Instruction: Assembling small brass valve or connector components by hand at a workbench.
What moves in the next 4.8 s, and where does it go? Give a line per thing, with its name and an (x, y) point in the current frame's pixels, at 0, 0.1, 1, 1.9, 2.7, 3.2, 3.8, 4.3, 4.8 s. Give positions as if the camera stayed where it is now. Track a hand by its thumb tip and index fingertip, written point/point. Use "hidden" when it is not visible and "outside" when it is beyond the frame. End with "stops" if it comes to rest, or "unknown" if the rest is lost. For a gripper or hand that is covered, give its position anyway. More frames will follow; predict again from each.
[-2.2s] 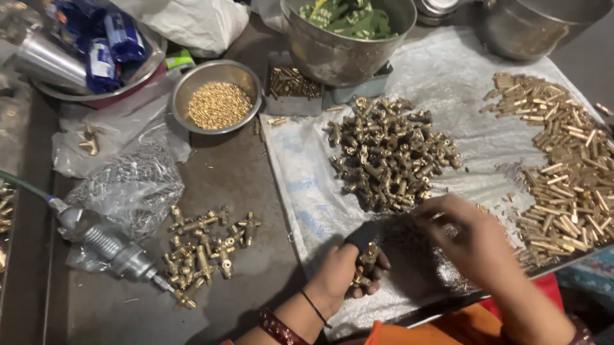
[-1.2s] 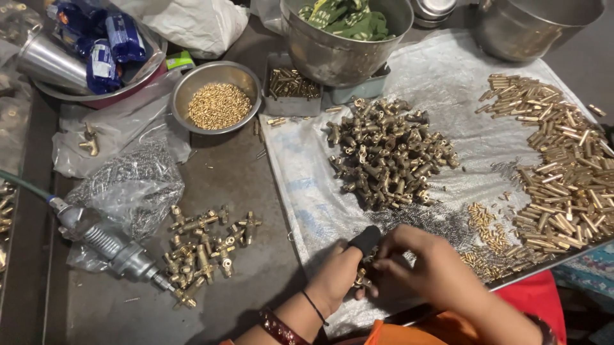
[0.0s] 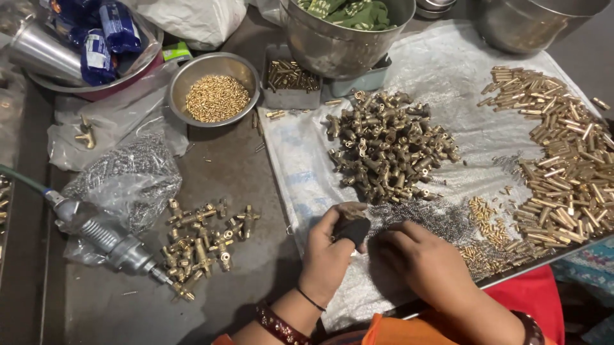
bunch of brass valve bodies: (343, 242) (340, 236) (365, 261) (359, 256) (371, 260) (374, 267) (373, 262) (382, 269) (364, 277)
brass valve body: (351, 211) (352, 223) (376, 251) (370, 246) (381, 254) (382, 265) (383, 260) (388, 263) hidden
brass spindle pin: hidden hidden hidden hidden hidden (522, 170) (391, 254) (394, 261) hidden
left hand: (355, 235)/(365, 213) (356, 239)/(364, 215) (373, 269)/(387, 240) (373, 266)/(378, 249) (376, 277)/(392, 260) (395, 279)/(385, 263) (380, 277)/(390, 264) (381, 282)/(395, 277) (379, 256)/(394, 264)
right hand: (385, 253)/(380, 236) (385, 256)/(384, 239) (406, 254)/(395, 241) (408, 251)/(403, 250) (446, 222)/(440, 202) (520, 176)/(522, 167) (401, 245)/(404, 249) (399, 256)/(401, 252) (504, 192)/(507, 185)

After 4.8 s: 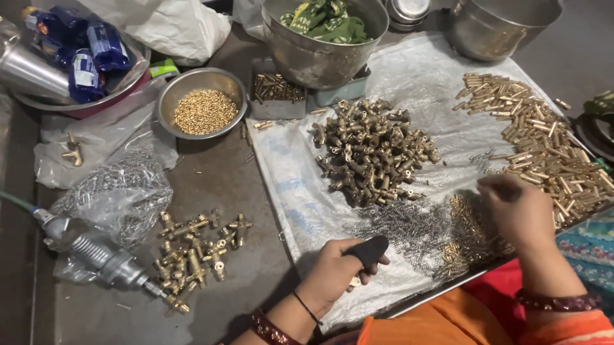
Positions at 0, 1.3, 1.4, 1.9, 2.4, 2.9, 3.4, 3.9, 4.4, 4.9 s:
bunch of brass valve bodies: (357, 279) (355, 275) (360, 275) (359, 283) (360, 259) (359, 266) (352, 266) (360, 283) (366, 264) (371, 263)
brass spindle pin: hidden hidden hidden hidden hidden hidden hidden hidden (527, 182) (402, 227)
left hand: (370, 257)/(385, 263) (360, 247)/(371, 257) (359, 250)/(372, 257) (373, 262)/(386, 267) (377, 272)/(376, 252) (371, 276)/(380, 261) (365, 270)/(380, 257) (366, 261)/(382, 246) (377, 272)/(387, 257) (375, 280)/(386, 268)
right hand: (482, 189)/(485, 182) (373, 269)/(377, 257) (380, 267)/(386, 256) (422, 191)/(426, 180) (427, 188)/(434, 173) (400, 245)/(395, 234) (406, 261)/(405, 251) (402, 267)/(399, 250) (524, 184)/(529, 178) (418, 230)/(410, 219)

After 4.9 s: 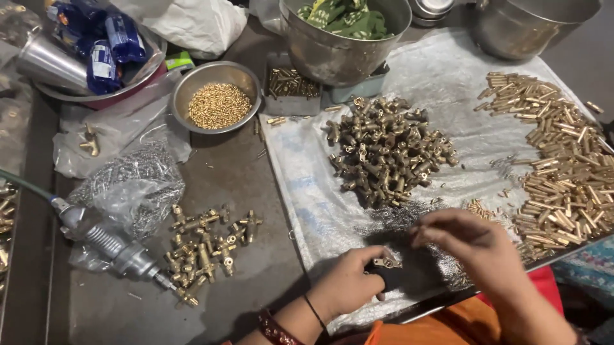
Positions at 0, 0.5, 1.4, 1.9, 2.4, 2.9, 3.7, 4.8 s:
bunch of brass valve bodies: (381, 265) (378, 276) (365, 273) (364, 270) (359, 282) (361, 272) (362, 278) (168, 230)
brass spindle pin: (414, 231) (391, 265) hidden hidden hidden hidden hidden hidden
left hand: (385, 283)/(396, 271) (390, 287)/(396, 270) (366, 234)/(381, 264) (366, 241)/(381, 257) (361, 253)/(372, 248) (366, 237)/(382, 261) (375, 246)/(388, 259) (423, 308)/(434, 305)
right hand: (431, 234)/(423, 223) (405, 267)/(398, 256) (481, 207)/(480, 200) (424, 253)/(415, 241) (387, 271)/(388, 259) (410, 267)/(409, 255) (390, 269)/(396, 261) (430, 177)/(427, 154)

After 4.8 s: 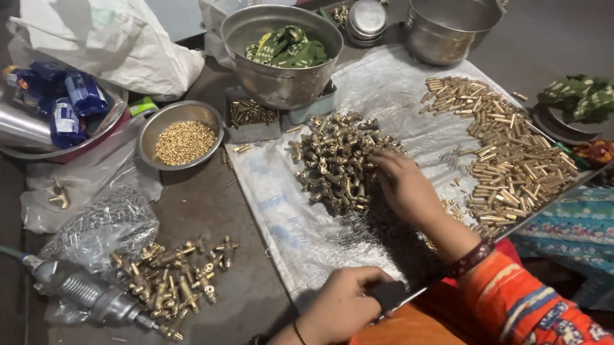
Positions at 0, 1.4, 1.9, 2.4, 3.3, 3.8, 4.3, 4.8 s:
brass valve body: (376, 161) (324, 255) (341, 275) (335, 274) (335, 265) (338, 264) (348, 275) (341, 273)
brass spindle pin: hidden hidden hidden hidden (483, 188) (379, 244) (354, 260) hidden
left hand: (387, 299)/(397, 295) (341, 267)/(342, 248) (344, 293)/(350, 274) (339, 291)/(346, 276) (337, 283)/(350, 264) (335, 286)/(346, 253) (346, 293)/(353, 277) (340, 271)/(353, 281)
right hand: (378, 177)/(371, 157) (465, 202)/(466, 191) (445, 201)/(450, 193) (350, 272)/(350, 263) (487, 195)/(485, 184) (390, 250)/(377, 240) (367, 255)/(358, 245) (383, 233)/(380, 211)

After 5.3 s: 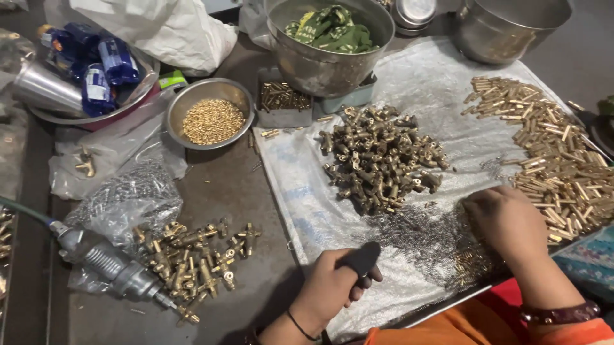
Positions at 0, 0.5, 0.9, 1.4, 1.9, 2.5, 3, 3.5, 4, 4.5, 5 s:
brass valve body: (364, 270) (357, 267) (359, 269) (366, 284) hidden hidden hidden hidden hidden hidden hidden
brass valve body: hidden hidden hidden hidden (437, 165) (403, 229) (362, 262) (377, 273) (361, 266) (369, 272) (370, 272)
left hand: (367, 257)/(376, 278) (354, 230)/(368, 273) (354, 235)/(363, 265) (364, 254)/(374, 277) (377, 253)/(375, 289) (368, 257)/(385, 253) (374, 275)/(382, 257) (377, 288)/(388, 254) (376, 284)/(375, 268) (374, 293)/(389, 276) (377, 288)/(387, 276)
right hand: (469, 205)/(472, 200) (441, 228)/(433, 215) (374, 274)/(370, 260) (384, 280)/(382, 267) (440, 175)/(434, 164) (408, 234)/(409, 222) (482, 218)/(479, 207) (452, 211)/(455, 203) (458, 201)/(459, 196) (471, 201)/(470, 189) (468, 223)/(458, 208)

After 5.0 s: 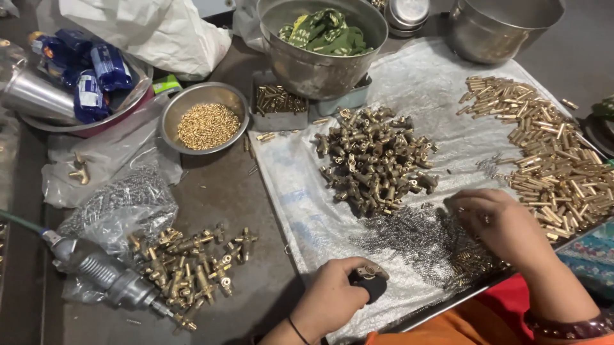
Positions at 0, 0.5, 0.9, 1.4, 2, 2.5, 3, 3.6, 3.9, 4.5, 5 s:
brass valve body: (366, 273) (363, 270) (362, 270) (359, 262) (360, 265) (362, 259) (359, 259) (358, 257) (361, 261) (371, 276) (358, 298)
brass spindle pin: hidden hidden hidden hidden (506, 198) (386, 251) (376, 258) (382, 250) (386, 251) (380, 260) hidden
left hand: (373, 289)/(383, 276) (373, 286)/(380, 276) (367, 290)/(379, 275) (368, 279)/(375, 267) (368, 282)/(375, 272) (361, 283)/(374, 262) (363, 282)/(375, 266) (360, 281)/(376, 268) (363, 287)/(376, 263) (372, 295)/(383, 283) (374, 263)/(379, 286)
right hand: (462, 220)/(452, 205) (458, 203)/(463, 195) (377, 266)/(374, 260) (486, 195)/(488, 183) (508, 200)/(511, 188) (392, 257)/(385, 240) (390, 256)/(380, 245) (395, 261)/(387, 240) (399, 256)/(392, 242) (395, 258)/(388, 247) (386, 280)/(381, 257)

